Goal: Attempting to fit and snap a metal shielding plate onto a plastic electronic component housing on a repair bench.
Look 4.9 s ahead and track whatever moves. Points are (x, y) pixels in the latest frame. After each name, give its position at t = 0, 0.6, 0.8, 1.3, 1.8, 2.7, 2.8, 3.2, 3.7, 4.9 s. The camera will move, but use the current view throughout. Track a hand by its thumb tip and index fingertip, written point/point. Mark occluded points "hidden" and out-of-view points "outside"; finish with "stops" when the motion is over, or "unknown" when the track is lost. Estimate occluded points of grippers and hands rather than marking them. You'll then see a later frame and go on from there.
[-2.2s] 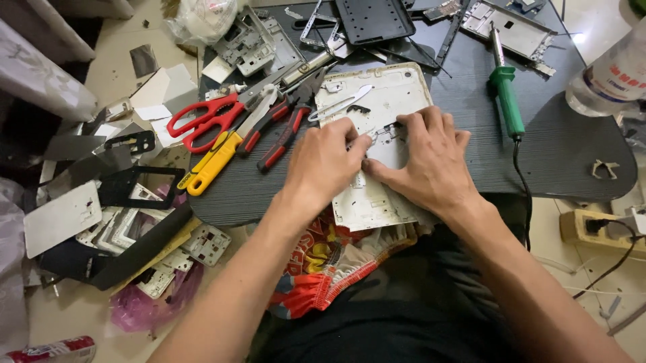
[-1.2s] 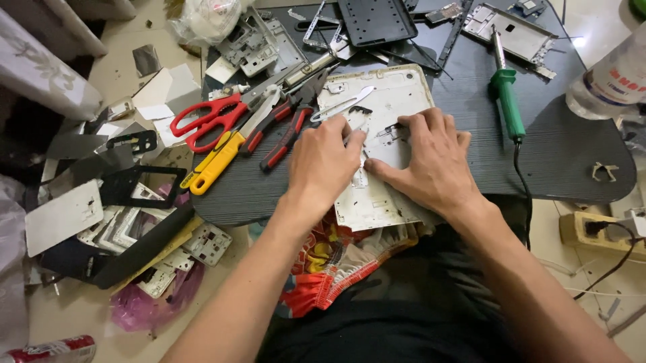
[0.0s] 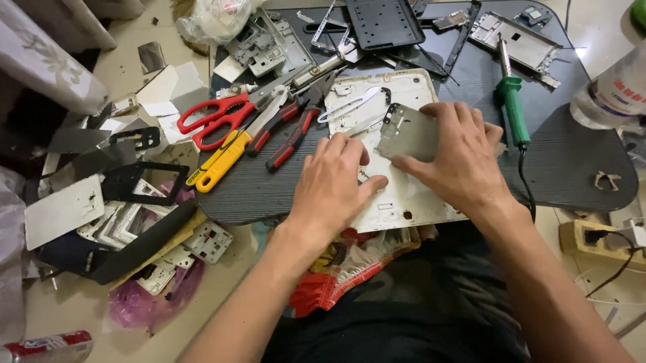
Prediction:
gray metal phone frame plate: (416, 136) (413, 136) (411, 138) (406, 137) (411, 120) (390, 155) (391, 154) (392, 145) (389, 151) (375, 163)
small silver shielding piece: (363, 175) (360, 157) (359, 155) (364, 145) (369, 135) (358, 143) (362, 143) (355, 136) (346, 128) hidden
left hand: (380, 180)/(361, 165) (368, 161)/(360, 141) (368, 156)/(361, 140) (361, 156)/(362, 139) (358, 148)/(365, 134) (352, 143)/(353, 136) (358, 146)/(359, 139) (352, 146)/(355, 142) (341, 138)/(348, 136) (347, 143)/(353, 144)
right hand: (396, 162)/(427, 110) (378, 163)/(426, 109) (374, 164)/(423, 110) (371, 161)/(420, 114) (405, 124)/(422, 92) (364, 164)/(402, 128) (364, 167)/(402, 128) (372, 169)/(391, 112) (357, 144)/(389, 128) (366, 135)/(380, 136)

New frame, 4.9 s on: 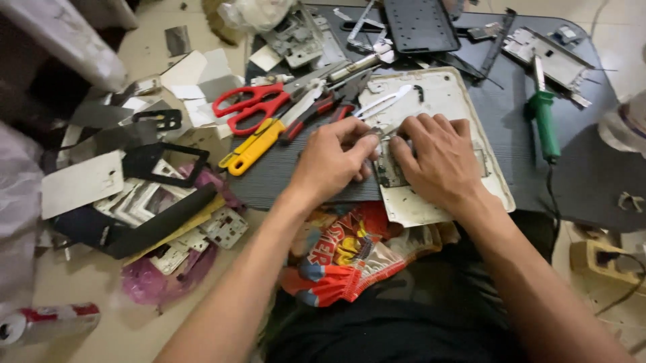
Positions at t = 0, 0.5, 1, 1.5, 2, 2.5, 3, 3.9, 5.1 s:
thin flat metal blade tool: (390, 128) hidden hidden hidden (393, 118) (382, 120) (379, 117) (385, 109) (375, 107)
right hand: (393, 137)/(404, 139) (391, 131)/(403, 137) (396, 128)/(405, 138) stops

